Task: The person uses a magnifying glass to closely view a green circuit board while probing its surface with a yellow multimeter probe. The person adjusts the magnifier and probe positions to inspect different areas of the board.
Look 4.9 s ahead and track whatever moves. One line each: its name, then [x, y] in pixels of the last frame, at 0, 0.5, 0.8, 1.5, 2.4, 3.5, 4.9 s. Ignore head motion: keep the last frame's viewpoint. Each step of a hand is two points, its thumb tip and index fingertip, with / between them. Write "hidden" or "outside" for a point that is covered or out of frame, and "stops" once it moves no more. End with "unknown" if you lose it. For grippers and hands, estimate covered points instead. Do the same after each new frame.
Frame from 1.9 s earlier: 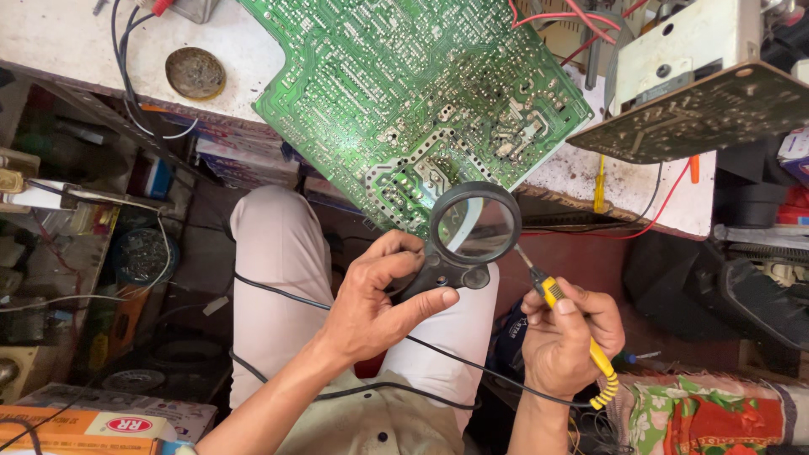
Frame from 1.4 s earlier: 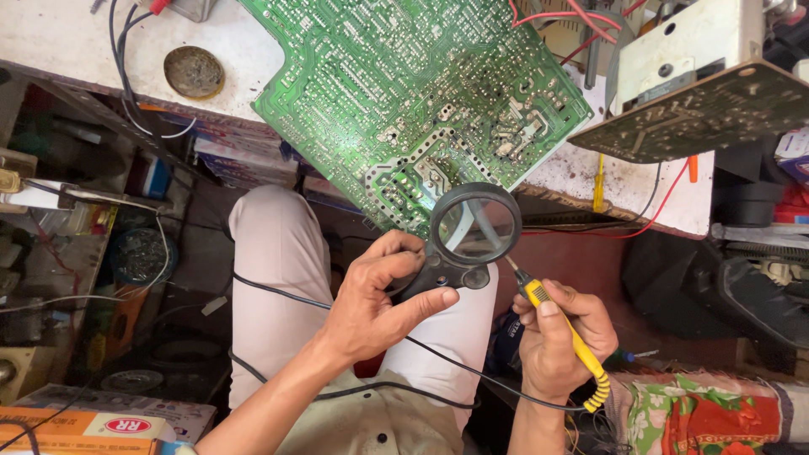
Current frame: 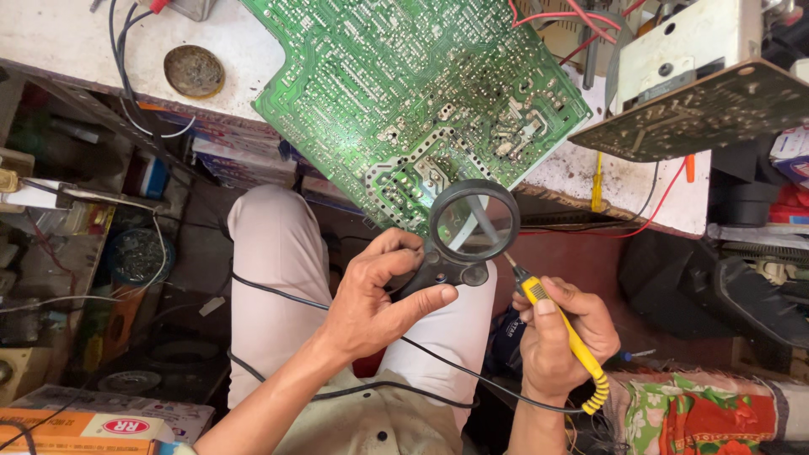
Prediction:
yellow soldering iron probe: [542, 302] [537, 299] [533, 298] [537, 296] [570, 302] [565, 285] [572, 275]
right hand: [544, 300]/[550, 288] [534, 293]/[540, 280] [529, 292]/[534, 273] [532, 283]/[537, 267] [570, 293]/[574, 284] [571, 280]/[563, 270] [582, 270]/[571, 263]

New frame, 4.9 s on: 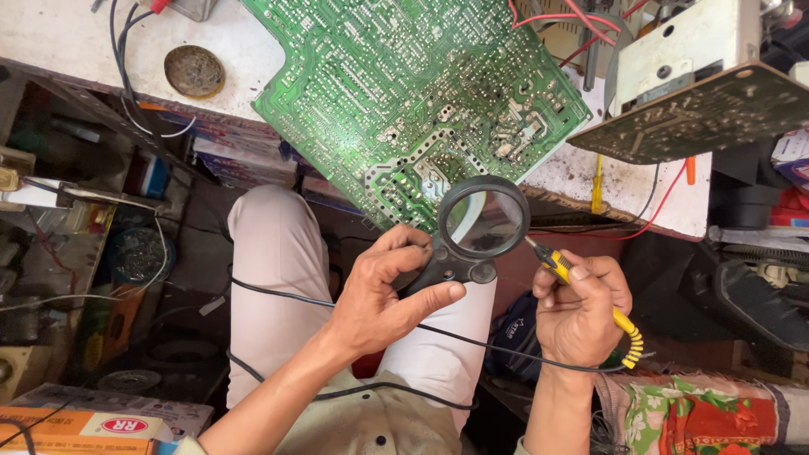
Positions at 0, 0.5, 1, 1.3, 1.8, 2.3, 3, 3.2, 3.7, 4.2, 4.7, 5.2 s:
yellow soldering iron probe: [571, 277] [578, 280] [573, 280] [572, 280] [571, 281] [582, 285] [590, 291] [615, 278] [606, 216] [558, 263] [544, 254] [554, 252]
small yellow screwdriver: [598, 186] [598, 186] [598, 186] [598, 186] [598, 186] [598, 186] [598, 186] [598, 186] [592, 180] [504, 226] [500, 224] [514, 215]
left hand: [458, 294]/[435, 277] [458, 295]/[435, 278] [459, 294]/[434, 279] [459, 295]/[434, 280] [457, 295]/[435, 280] [464, 295]/[436, 280] [461, 294]/[443, 271] [443, 294]/[419, 277] [457, 293]/[430, 275] [469, 294]/[442, 275] stops
right hand: [581, 272]/[571, 265] [590, 275]/[580, 268] [584, 277]/[572, 269] [582, 278]/[572, 268] [582, 279]/[572, 269] [604, 288]/[592, 279] [615, 293]/[600, 279] [637, 296]/[631, 265] [590, 197]/[601, 191] [514, 250]/[546, 252] [505, 244]/[533, 244] [511, 240]/[540, 242]

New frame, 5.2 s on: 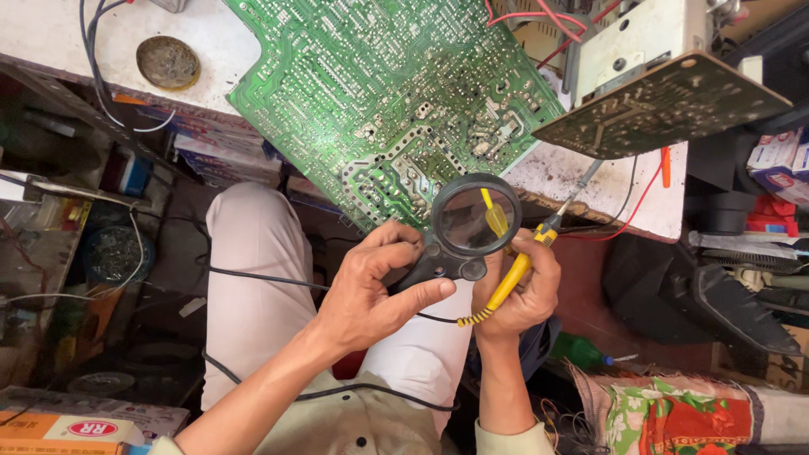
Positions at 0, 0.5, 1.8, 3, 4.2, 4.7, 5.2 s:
yellow soldering iron probe: [533, 252] [522, 254] [620, 255] [541, 291] [543, 295] [528, 298] [531, 299]
small yellow screwdriver: [493, 214] [482, 221] [568, 171] stops
right hand: [492, 240]/[520, 242] [481, 248]/[512, 245] [636, 263]/[624, 234] [538, 292]/[549, 277] [545, 295]/[553, 281] [529, 302]/[537, 284] [528, 301]/[539, 286]

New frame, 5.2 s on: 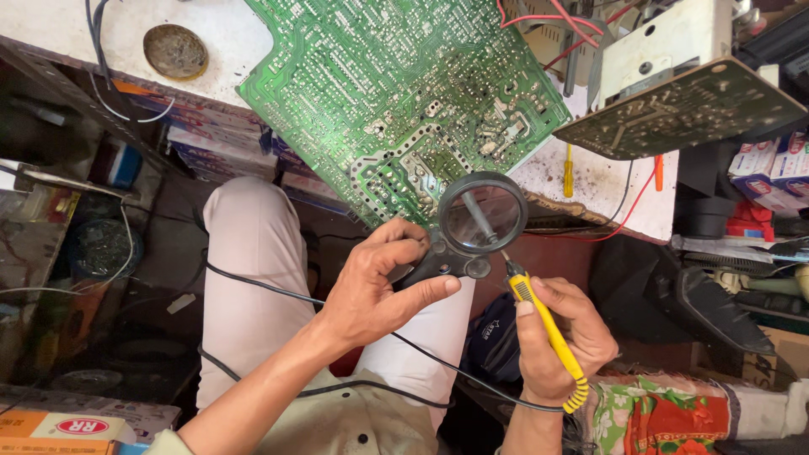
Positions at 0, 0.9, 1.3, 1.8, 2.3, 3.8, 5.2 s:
yellow soldering iron probe: [530, 297] [531, 289] [534, 289] [547, 305] [535, 305] [605, 265] [548, 261]
small yellow screwdriver: [568, 172] [568, 172] [568, 172] [568, 172] [568, 172] [568, 172] [496, 225]
right hand: [527, 299]/[538, 284] [528, 289]/[538, 275] [533, 289]/[542, 275] [549, 307]/[560, 295] [531, 304]/[543, 291] [611, 281]/[621, 260] [506, 250]/[536, 254]

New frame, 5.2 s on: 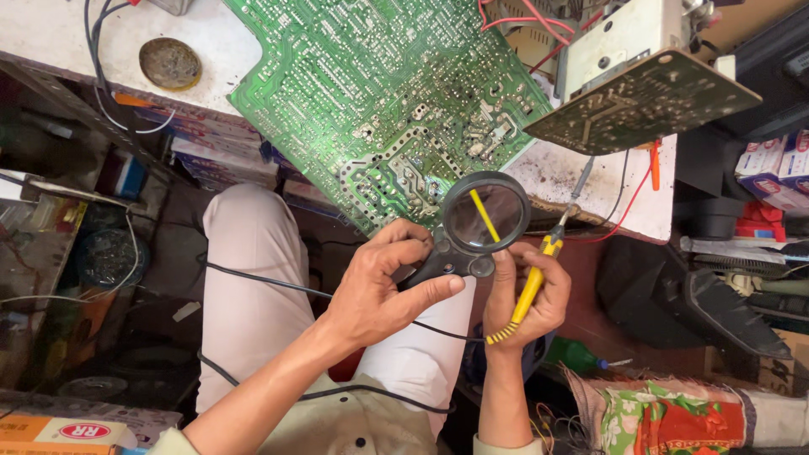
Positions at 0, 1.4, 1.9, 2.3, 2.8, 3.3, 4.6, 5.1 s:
yellow soldering iron probe: [544, 262] [533, 262] [528, 263] [521, 264] [564, 257] [600, 222] [519, 308] [520, 308]
small yellow screwdriver: [489, 226] [481, 228] [482, 226] [481, 226] [525, 218] [564, 180] stops
right hand: [502, 252]/[531, 255] [491, 250]/[521, 254] [489, 250]/[512, 251] [490, 251]/[504, 247] [521, 239]/[545, 242] [586, 208]/[592, 200] [515, 308]/[525, 293] [516, 308]/[525, 294]

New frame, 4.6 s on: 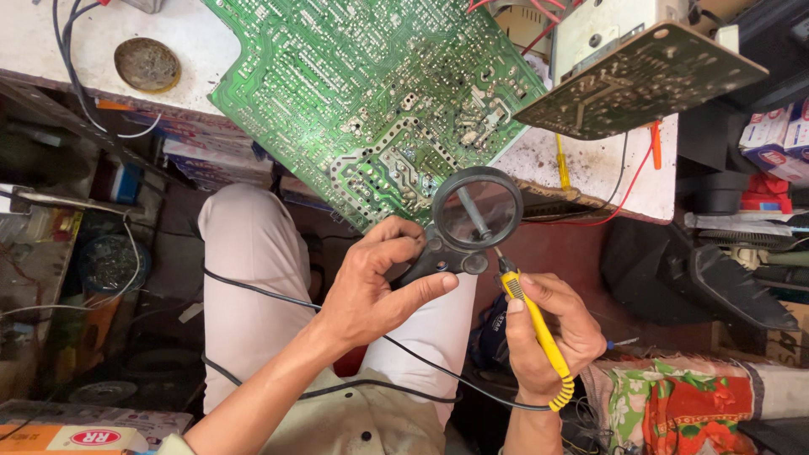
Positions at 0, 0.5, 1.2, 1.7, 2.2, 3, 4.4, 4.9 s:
yellow soldering iron probe: [521, 297] [522, 296] [541, 293] [539, 286] [540, 285] [543, 279] [537, 282] [536, 283]
right hand: [518, 297]/[526, 281] [519, 297]/[527, 283] [538, 290]/[548, 276] [541, 283]/[544, 270] [542, 282]/[547, 269] [551, 279]/[546, 267] [549, 279]/[543, 270] [538, 282]/[545, 267]

